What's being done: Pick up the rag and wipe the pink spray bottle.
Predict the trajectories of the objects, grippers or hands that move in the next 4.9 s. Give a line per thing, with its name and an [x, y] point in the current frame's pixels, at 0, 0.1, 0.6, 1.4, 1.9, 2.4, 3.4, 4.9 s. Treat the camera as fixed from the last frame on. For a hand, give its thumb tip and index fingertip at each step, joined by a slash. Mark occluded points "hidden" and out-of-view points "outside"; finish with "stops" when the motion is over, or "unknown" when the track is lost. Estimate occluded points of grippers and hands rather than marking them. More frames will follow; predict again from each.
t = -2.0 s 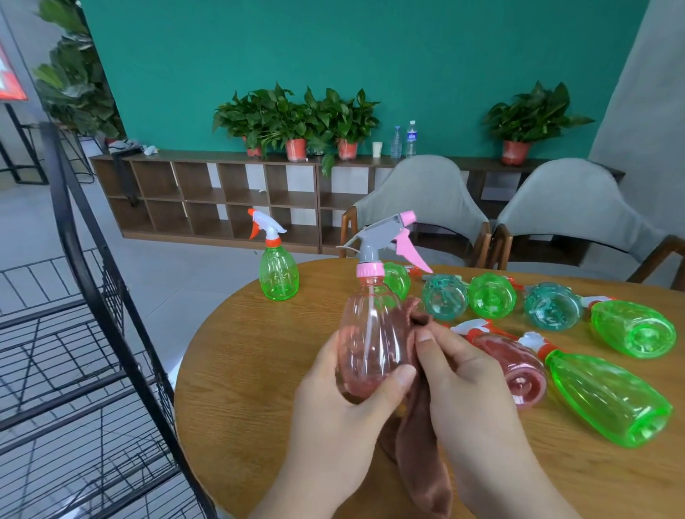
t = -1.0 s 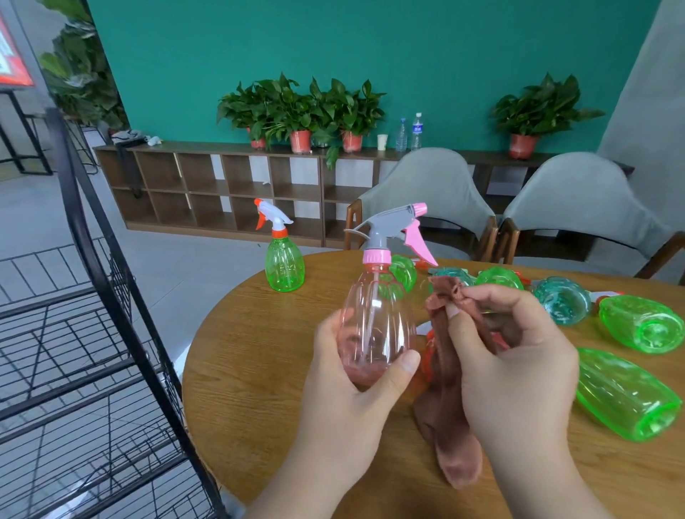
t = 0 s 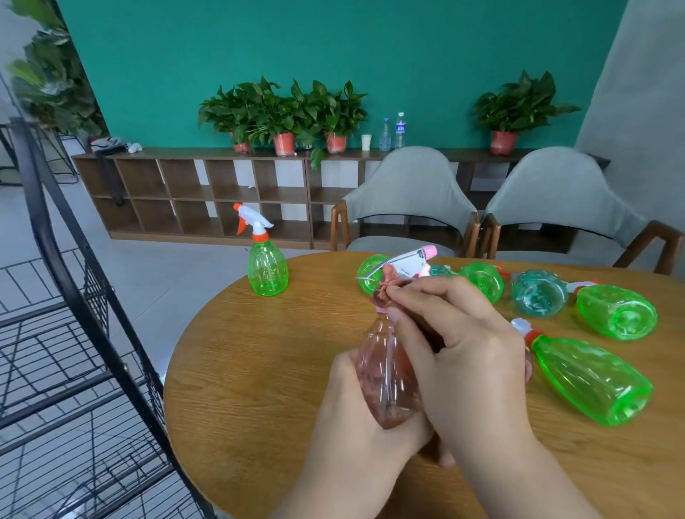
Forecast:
pink spray bottle with grey and pink trigger: [389, 351] [400, 356] [403, 357] [396, 356] [396, 358] [379, 349] [387, 347] [357, 340]
brown rag: [428, 348] [446, 365] [445, 377] [441, 376] [438, 390] [444, 396] [434, 372] [398, 397]
left hand: [444, 419]/[387, 359] [450, 421]/[397, 364] [453, 422]/[391, 353] [434, 418]/[383, 351] [423, 419]/[380, 350] [396, 403]/[352, 331] [421, 410]/[373, 337] [365, 354]/[378, 341]
right hand: [403, 309]/[402, 287] [433, 296]/[432, 276] [449, 285]/[446, 267] [451, 284]/[449, 264] [455, 283]/[450, 262] [446, 296]/[433, 272] [441, 297]/[446, 279] [384, 322]/[382, 302]

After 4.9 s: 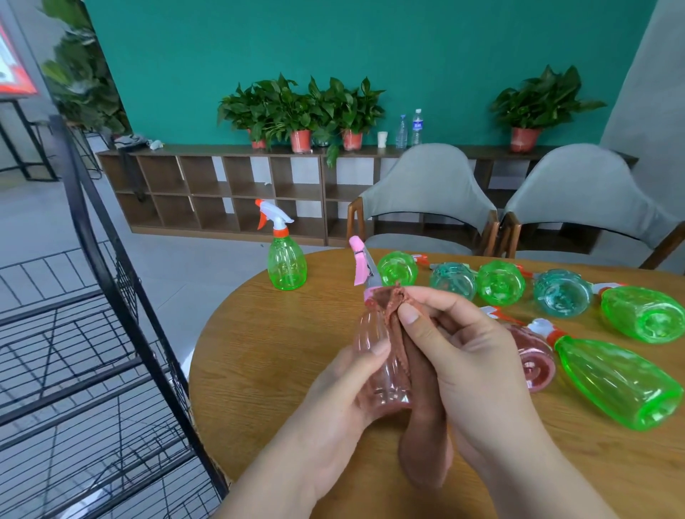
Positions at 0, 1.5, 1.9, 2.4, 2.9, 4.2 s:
pink spray bottle with grey and pink trigger: [379, 334] [414, 372] [418, 368] [407, 371] [401, 378] [406, 374]
brown rag: [422, 391] [463, 468] [461, 440] [445, 394] [445, 399] [446, 380]
left hand: [388, 347]/[399, 336] [441, 413]/[429, 369] [436, 414]/[422, 358] [434, 414]/[411, 355] [420, 426]/[405, 372] [431, 410]/[417, 368]
right hand: [408, 316]/[406, 297] [419, 303]/[417, 287] [441, 291]/[440, 274] [433, 294]/[426, 274] [422, 300]/[412, 278] [446, 287]/[445, 274]

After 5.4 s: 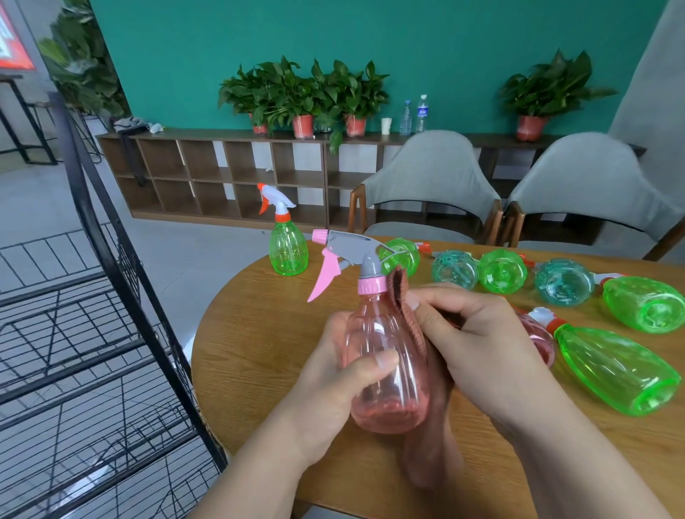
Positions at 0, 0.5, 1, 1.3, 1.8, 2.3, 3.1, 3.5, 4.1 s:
pink spray bottle with grey and pink trigger: [382, 340] [394, 336] [386, 335] [402, 365] [394, 371] [392, 365] [371, 334] [327, 304] [261, 273]
brown rag: [432, 391] [438, 385] [430, 390] [450, 342] [446, 329] [435, 347] [406, 372] [406, 380] [381, 352]
left hand: [391, 358]/[380, 325] [392, 347]/[394, 314] [385, 334]/[391, 313] [387, 360]/[410, 351] [400, 351]/[425, 358] [390, 338]/[419, 357] [367, 325]/[371, 312] [340, 297]/[331, 283] [268, 266]/[256, 257]
right hand: [410, 302]/[393, 299] [423, 294]/[408, 292] [410, 297]/[390, 301] [455, 269]/[436, 271] [453, 277]/[433, 264] [420, 290]/[393, 301] [397, 320]/[392, 304] [393, 317]/[388, 303] [378, 289]/[370, 280]

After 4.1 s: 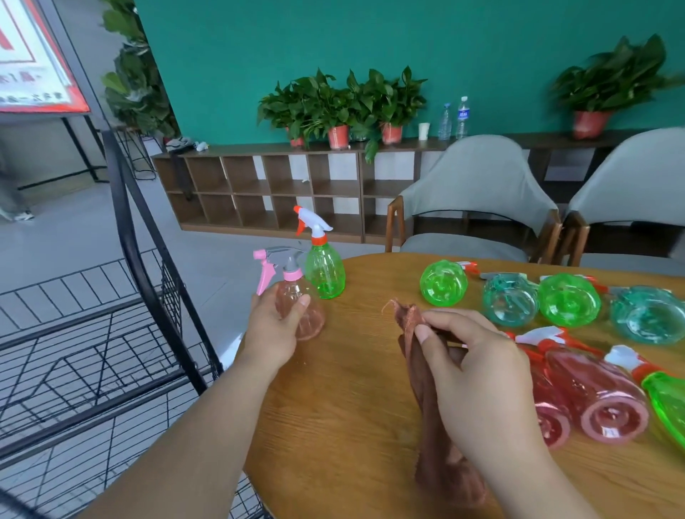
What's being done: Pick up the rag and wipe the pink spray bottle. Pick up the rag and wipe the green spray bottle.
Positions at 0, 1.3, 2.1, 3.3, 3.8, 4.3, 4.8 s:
brown rag: [430, 407] [497, 396] [495, 376] [510, 475] [507, 468] [499, 452] [530, 455]
green spray bottle with white and orange trigger: [445, 282] [445, 282] [453, 276] [465, 357] [456, 343] [457, 342] [495, 360]
left hand: [305, 294]/[292, 283] [421, 294]/[393, 284] [466, 289]/[417, 274] [487, 427]/[420, 377] [485, 410]/[421, 363] [481, 405]/[420, 357] [509, 435]/[436, 365]
right hand: [425, 332]/[416, 321] [535, 310]/[528, 297] [531, 301]/[529, 296] [516, 341]/[514, 319] [507, 362]/[507, 341] [500, 366]/[503, 343] [560, 342]/[552, 316]

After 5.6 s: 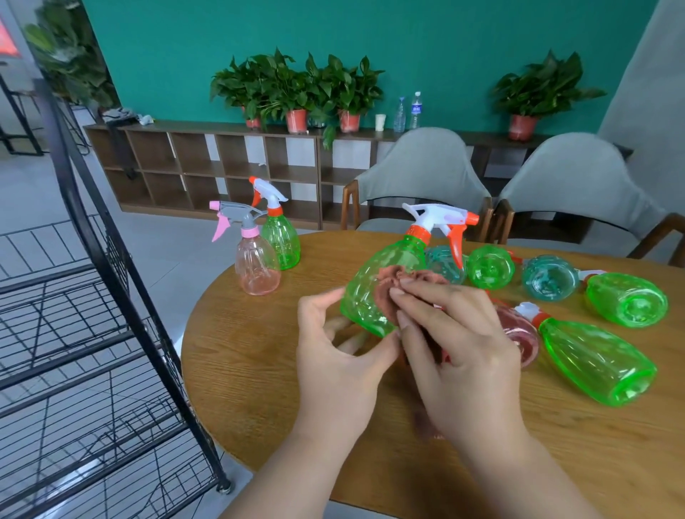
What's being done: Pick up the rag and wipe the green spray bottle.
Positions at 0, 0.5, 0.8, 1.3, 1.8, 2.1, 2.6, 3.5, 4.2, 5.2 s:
brown rag: [405, 310] [394, 303] [388, 305] [383, 297] [382, 286] [393, 277] [412, 356] [428, 354] [418, 342] [415, 353]
green spray bottle with white and orange trigger: [391, 278] [389, 281] [387, 290] [386, 294] [387, 290] [384, 291] [390, 293] [405, 305] [397, 282] [392, 285]
left hand: [403, 334]/[354, 294] [396, 335]/[353, 291] [395, 335]/[354, 290] [393, 333]/[358, 282] [392, 331]/[337, 262] [397, 333]/[330, 256] [403, 338]/[339, 251] [419, 345]/[379, 267] [400, 334]/[359, 257] [405, 339]/[362, 271]
right hand: [411, 314]/[405, 291] [392, 329]/[379, 316] [402, 327]/[377, 312] [408, 339]/[370, 314] [404, 347]/[372, 316] [392, 337]/[377, 301] [421, 302]/[410, 262] [440, 288]/[430, 262] [437, 299]/[439, 266] [429, 282]/[427, 261]

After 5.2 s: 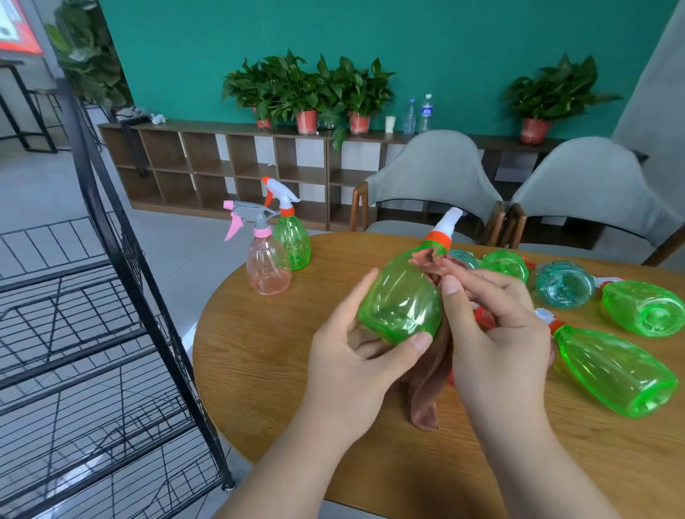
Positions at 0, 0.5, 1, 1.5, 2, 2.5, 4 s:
brown rag: [431, 358] [416, 373] [417, 372] [413, 308] [419, 295] [418, 307] [414, 302]
left hand: [421, 344]/[377, 274] [412, 339]/[373, 276] [411, 349]/[377, 280] [405, 341]/[372, 262] [415, 345]/[385, 267] [400, 322]/[379, 282] [406, 338]/[370, 265]
right hand: [446, 286]/[445, 265] [405, 320]/[400, 295] [403, 334]/[394, 312] [417, 323]/[412, 301] [421, 321]/[423, 291] [419, 328]/[421, 301] [420, 308]/[415, 284]

